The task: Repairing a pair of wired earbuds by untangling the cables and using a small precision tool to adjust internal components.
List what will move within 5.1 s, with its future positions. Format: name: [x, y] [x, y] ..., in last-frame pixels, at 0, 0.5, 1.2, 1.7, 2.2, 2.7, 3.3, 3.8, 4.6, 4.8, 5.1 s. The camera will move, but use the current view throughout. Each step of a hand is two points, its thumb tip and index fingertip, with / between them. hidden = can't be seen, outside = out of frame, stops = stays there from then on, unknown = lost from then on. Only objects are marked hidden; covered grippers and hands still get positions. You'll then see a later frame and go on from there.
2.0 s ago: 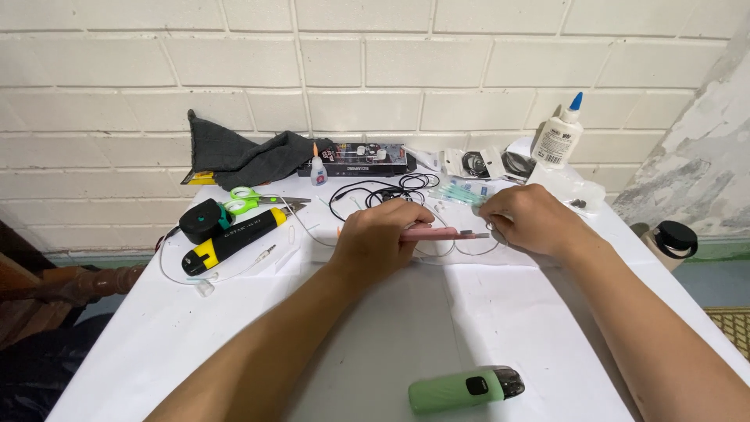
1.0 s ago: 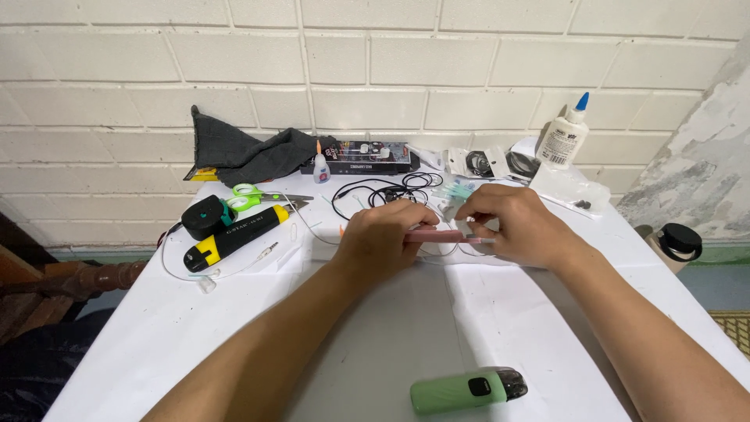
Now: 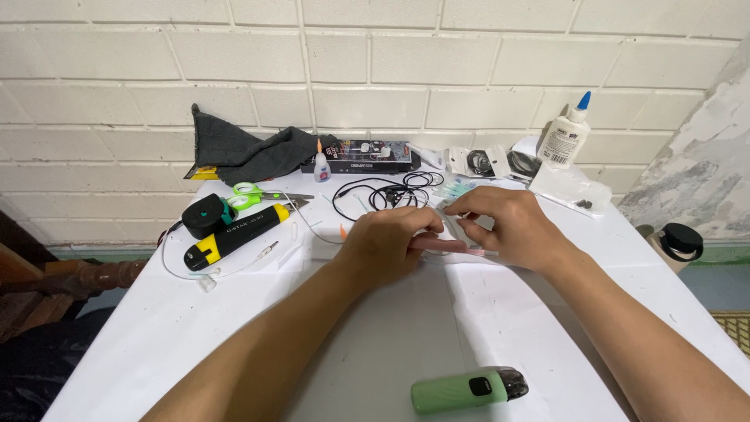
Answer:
pink precision pen tool: [437, 245] [438, 254] [437, 255] [438, 253] [438, 244] [434, 230] [436, 238] [437, 242] stops
white wired earbuds: [448, 254] [454, 238] [460, 245] [456, 238] [447, 256] [450, 252] [449, 255] stops
left hand: [422, 241]/[432, 235] [423, 249]/[434, 250] [411, 254]/[432, 251] [431, 249]/[440, 245] [435, 232]/[447, 220] [434, 231]/[433, 218] [429, 237]/[434, 223] [432, 236]/[435, 227] [433, 242]/[437, 235] stops
right hand: [463, 221]/[451, 215] [462, 219]/[456, 210] [518, 245]/[508, 232] [501, 226]/[505, 219] [461, 241]/[453, 218] [458, 235]/[453, 216] [458, 235]/[457, 213] [462, 210]/[448, 206] [453, 225]/[441, 212] [455, 228]/[448, 213] [455, 228]/[451, 215]

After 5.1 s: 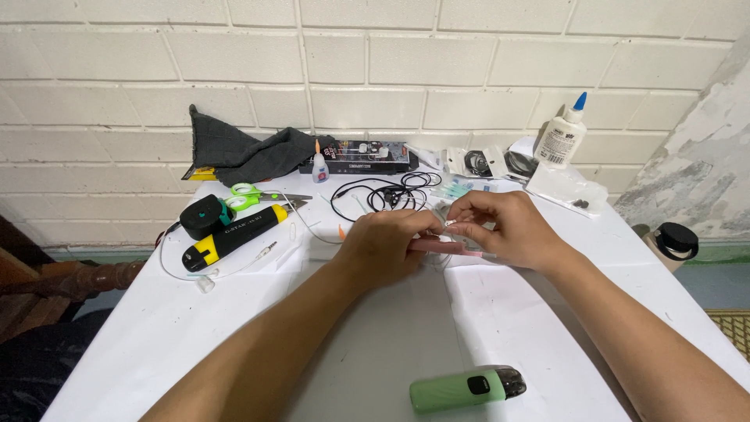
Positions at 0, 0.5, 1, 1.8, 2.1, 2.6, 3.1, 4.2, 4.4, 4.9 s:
pink precision pen tool: [436, 246] [435, 247] [435, 246] [434, 242] [429, 218] [425, 204] [421, 194] stops
white wired earbuds: [444, 258] [444, 260] [444, 259] [448, 256] [444, 250] [440, 244] stops
left hand: [426, 243]/[435, 237] [428, 243]/[431, 240] [429, 239]/[434, 236] [440, 248]/[428, 239] [438, 219]/[415, 220] [423, 209]/[407, 200] [409, 191]/[380, 179] [383, 172]/[397, 177] [363, 165]/[393, 174] [374, 166]/[398, 174]
right hand: [453, 228]/[449, 215] [453, 221]/[447, 211] [450, 224]/[443, 214] [449, 225]/[439, 222] [450, 228]/[444, 210] [456, 213]/[453, 204] [458, 212]/[454, 202] [453, 219]/[452, 207] stops

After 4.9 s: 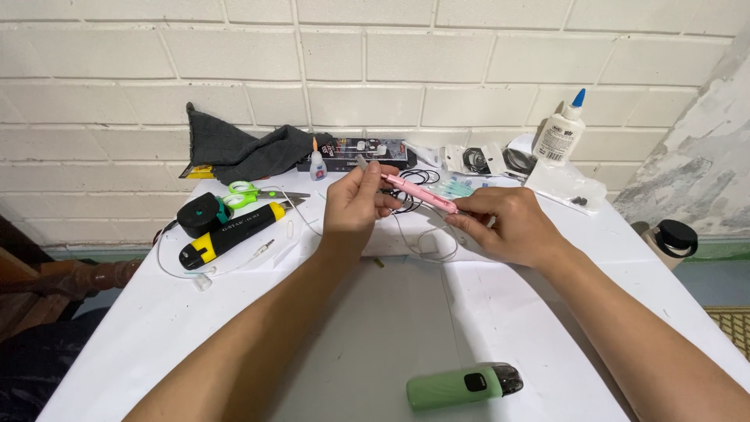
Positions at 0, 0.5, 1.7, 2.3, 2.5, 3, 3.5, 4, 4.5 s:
pink precision pen tool: [418, 192] [419, 192] [420, 186] [408, 181] [414, 184] [418, 187] [419, 201] [430, 198] [435, 202]
left hand: [372, 164]/[396, 172] [366, 164]/[393, 161] [370, 163]/[390, 157] [361, 163]/[373, 162] [376, 169]/[374, 161] [399, 183]/[393, 175] [415, 206]/[410, 196] [411, 199]/[404, 202] [416, 207]/[416, 204]
right hand: [451, 217]/[449, 206] [449, 216]/[449, 205] [450, 209]/[451, 202] [457, 201]/[453, 196] [464, 196]/[462, 190] [467, 193]/[465, 185] [464, 192]/[465, 184] [459, 197]/[462, 188] [459, 201]/[457, 189]

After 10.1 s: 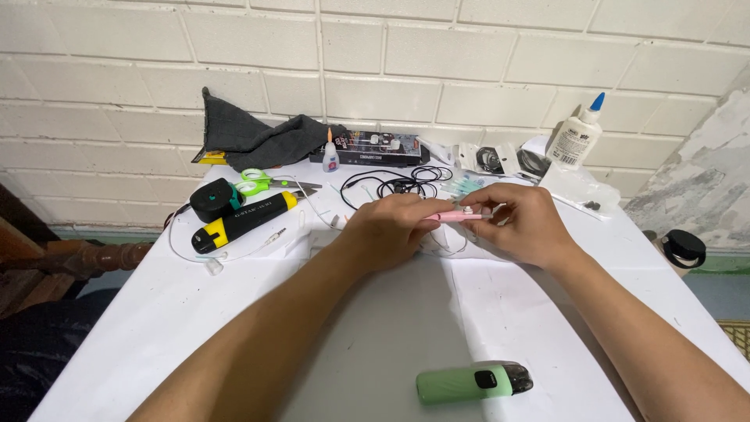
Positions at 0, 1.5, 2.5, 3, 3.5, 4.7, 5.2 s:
pink precision pen tool: [449, 216] [445, 214] [448, 212] [444, 219] [440, 211] [431, 209] [426, 209]
left hand: [436, 219]/[453, 205] [433, 217]/[446, 205] [435, 218]/[443, 207] [434, 218]/[445, 208] [426, 216]/[439, 204] [415, 215]/[419, 202] [417, 211]/[420, 204]

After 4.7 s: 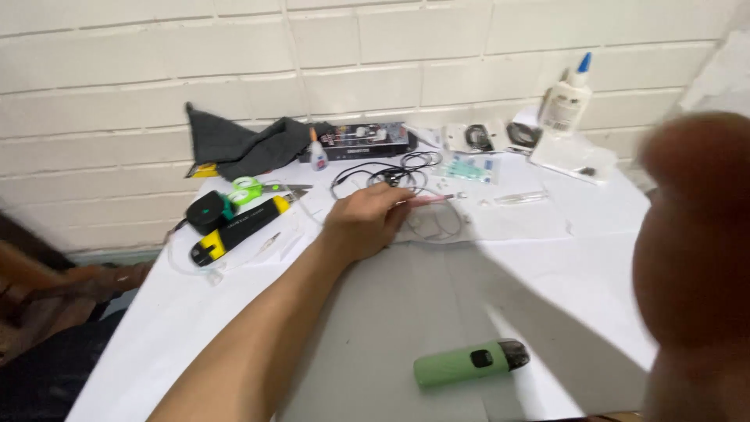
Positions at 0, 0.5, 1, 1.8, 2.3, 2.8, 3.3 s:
pink precision pen tool: [422, 200] [416, 201] [413, 201] [417, 200] [430, 215] [415, 199] [409, 201]
left hand: [407, 208]/[410, 195] [407, 204]/[410, 197] [412, 203]/[414, 195] [409, 200]/[412, 194] [417, 216]/[419, 212] [412, 207]/[413, 195] [403, 209]/[403, 196]

